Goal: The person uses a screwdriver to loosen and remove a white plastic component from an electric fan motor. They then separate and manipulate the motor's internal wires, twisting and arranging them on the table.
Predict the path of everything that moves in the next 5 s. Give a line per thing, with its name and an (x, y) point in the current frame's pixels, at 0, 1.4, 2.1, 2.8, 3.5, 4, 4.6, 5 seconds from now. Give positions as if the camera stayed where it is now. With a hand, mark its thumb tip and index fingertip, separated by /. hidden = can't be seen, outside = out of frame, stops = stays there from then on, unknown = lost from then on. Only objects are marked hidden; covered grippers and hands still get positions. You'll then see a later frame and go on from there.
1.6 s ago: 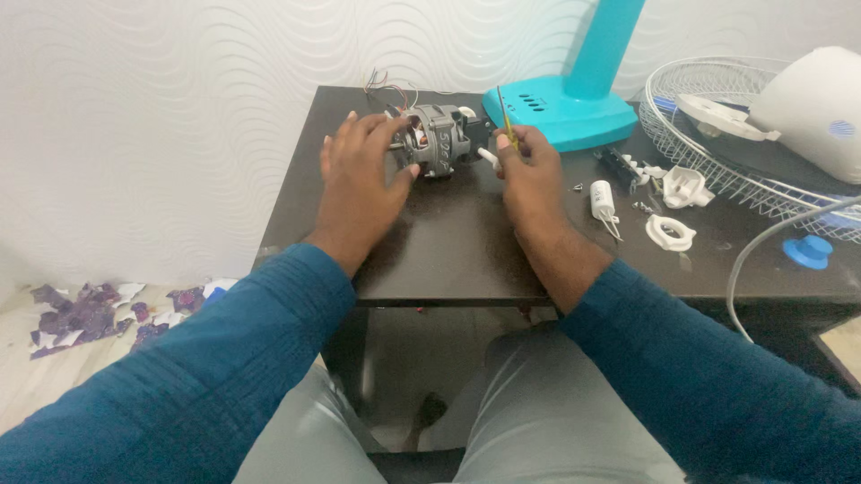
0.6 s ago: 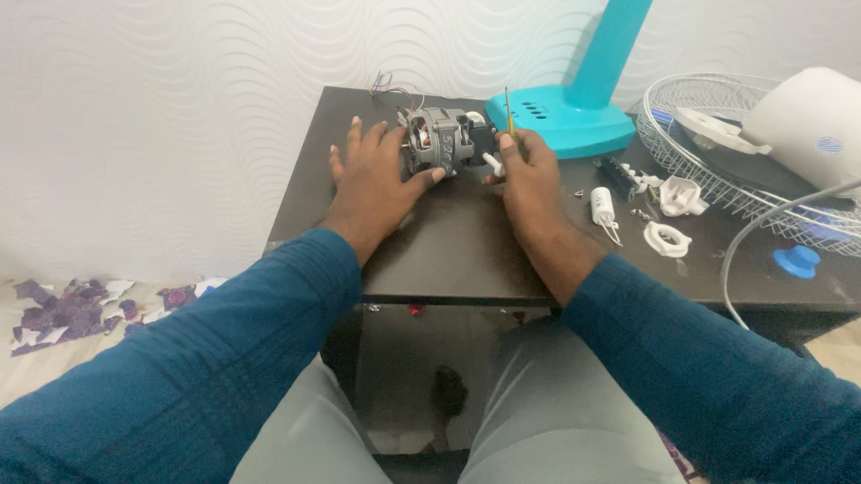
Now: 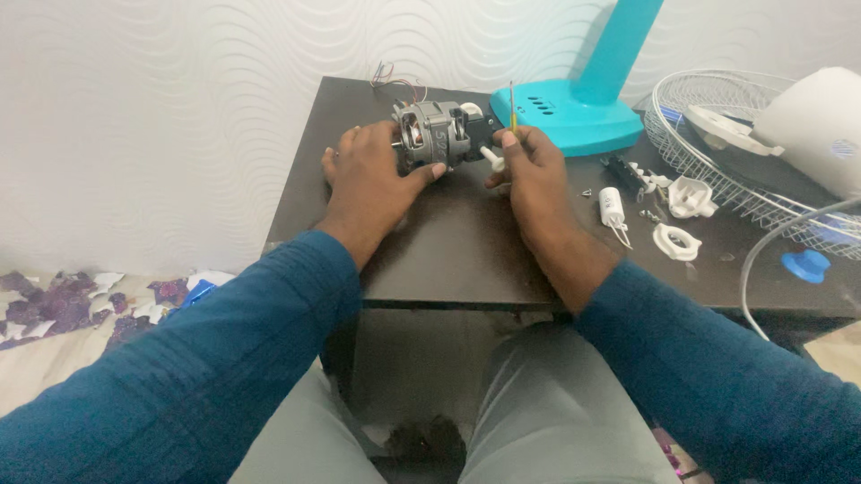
yellow screwdriver: (514, 124) (528, 138) (512, 142) (510, 151) (507, 156) (509, 152) (507, 159) (506, 160)
white plastic pin with black cover plate: (490, 156) (491, 163) (487, 174) (486, 183) (483, 178) (483, 176) (477, 171) (476, 170)
left hand: (441, 170)/(395, 130) (453, 156)/(409, 94) (472, 168)/(468, 118) (475, 173)/(479, 122) (471, 174)/(476, 124) (472, 169)/(478, 126) (465, 168)/(468, 118) (463, 165)/(470, 124)
right hand: (507, 133)/(495, 136) (521, 147)/(523, 145) (518, 154)/(513, 149) (512, 157)/(505, 158) (511, 164)/(507, 166) (516, 158)/(511, 158) (515, 166)/(514, 171) (514, 166)/(512, 171)

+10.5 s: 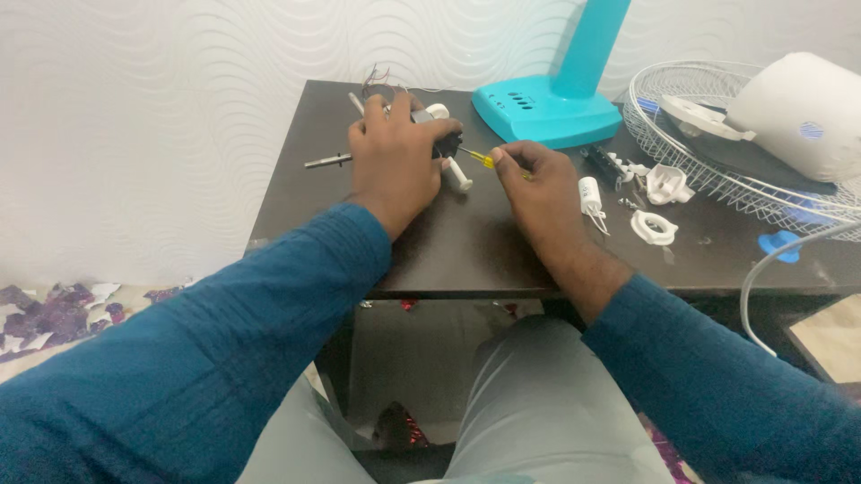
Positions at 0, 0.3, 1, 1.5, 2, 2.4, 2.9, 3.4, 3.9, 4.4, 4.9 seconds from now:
left hand: (443, 162)/(457, 129) (434, 153)/(449, 126) (433, 155)/(446, 121) (438, 156)/(449, 117) stops
right hand: (495, 151)/(497, 152) (486, 165)/(492, 163) (501, 157)/(497, 151) (497, 149)/(491, 157) (498, 143)/(487, 160) (499, 141)/(484, 155) (491, 144)/(479, 172) (483, 153)/(493, 170) (494, 140)/(490, 174) (482, 156)/(498, 156) (492, 146)/(493, 173)

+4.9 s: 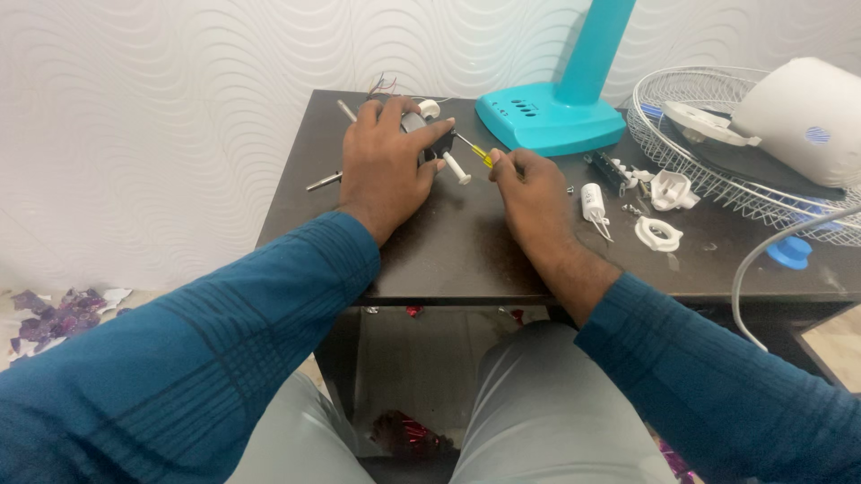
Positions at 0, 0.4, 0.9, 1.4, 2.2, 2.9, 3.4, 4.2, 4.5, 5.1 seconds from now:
left hand: (439, 164)/(450, 122) (439, 164)/(449, 122) (441, 161)/(449, 122) (442, 161)/(454, 126) (447, 165)/(451, 134) (446, 166)/(446, 139) (447, 166)/(449, 137) (447, 165)/(447, 137) (447, 167)/(447, 139) (448, 168)/(441, 153)
right hand: (495, 154)/(496, 181) (486, 167)/(505, 165) (488, 159)/(494, 170) (484, 169)/(497, 173) (485, 166)/(493, 175) (483, 175)/(498, 169) (459, 184)/(480, 181) (465, 188)/(482, 194) (467, 186)/(488, 197) (479, 183)/(492, 186)

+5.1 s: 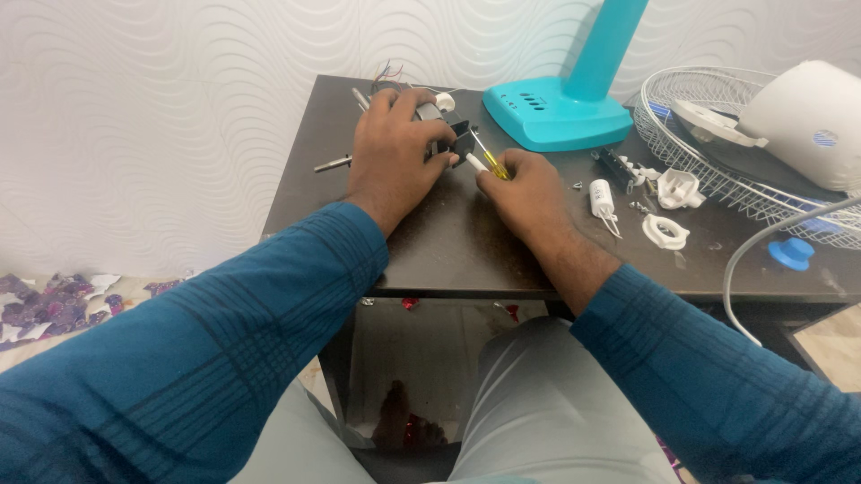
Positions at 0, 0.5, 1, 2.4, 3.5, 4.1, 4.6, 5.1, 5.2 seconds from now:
yellow screwdriver: (492, 161) (491, 160) (482, 161) (495, 161) (519, 169) (533, 163) (530, 163) (519, 168) (517, 169)
white plastic pin with black cover plate: (474, 160) (473, 160) (467, 161) (469, 162) (485, 171) (502, 158) (499, 149) (493, 151) (492, 154)
left hand: (453, 159)/(447, 143) (454, 159)/(447, 144) (451, 158)/(445, 144) (453, 156)/(447, 136) (453, 154)/(445, 141) (472, 156)/(470, 127) (479, 174)/(468, 159) (476, 166)/(467, 154) (472, 171)/(463, 160)
right hand: (482, 175)/(495, 179) (479, 176)/(496, 147) (472, 178)/(492, 135) (483, 174)/(484, 136) (510, 186)/(499, 185) (521, 177)/(509, 171) (520, 174)/(508, 174) (507, 181)/(501, 187) (505, 182)/(498, 190)

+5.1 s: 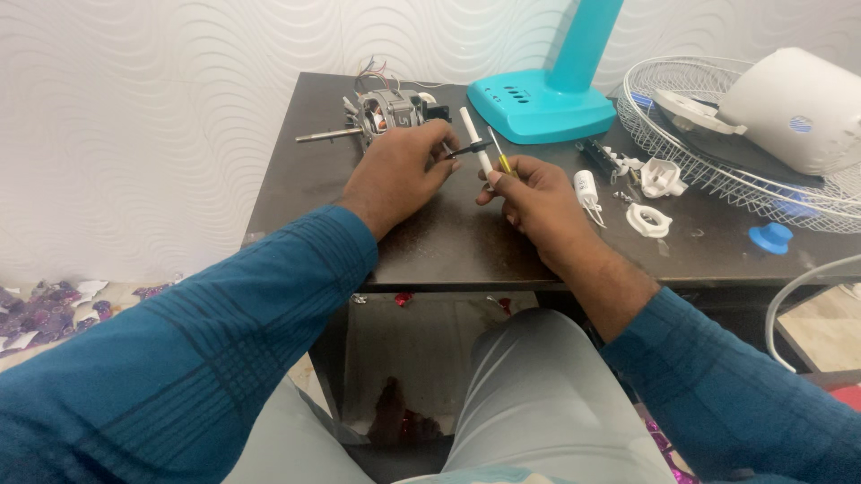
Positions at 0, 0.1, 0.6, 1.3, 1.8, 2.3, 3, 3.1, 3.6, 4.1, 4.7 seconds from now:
yellow screwdriver: (503, 161) (501, 163) (500, 167) (495, 167) (492, 166) (555, 129) (570, 133) (578, 130) (553, 140) (510, 166) (537, 151)
white plastic pin with black cover plate: (476, 145) (475, 148) (474, 152) (473, 162) (464, 169) (531, 132) (545, 147) (547, 147) (540, 146) (552, 137) (552, 137)
left hand: (459, 160)/(450, 148) (456, 165)/(447, 155) (455, 166)/(441, 156) (458, 167)/(445, 159) (454, 153)/(449, 152) (452, 158)/(444, 155) (455, 161)/(449, 158) (456, 160)/(450, 158) (452, 162)/(450, 158) (450, 165)/(450, 162) (513, 149)/(508, 144)
right hand: (492, 174)/(486, 181) (489, 176)/(483, 184) (480, 180)/(480, 187) (478, 176)/(499, 148) (476, 179)/(482, 168) (544, 128)/(552, 135) (565, 143)/(574, 154) (568, 138)/(579, 143) (546, 157)/(551, 147) (495, 181)/(500, 174) (514, 162)/(513, 168)

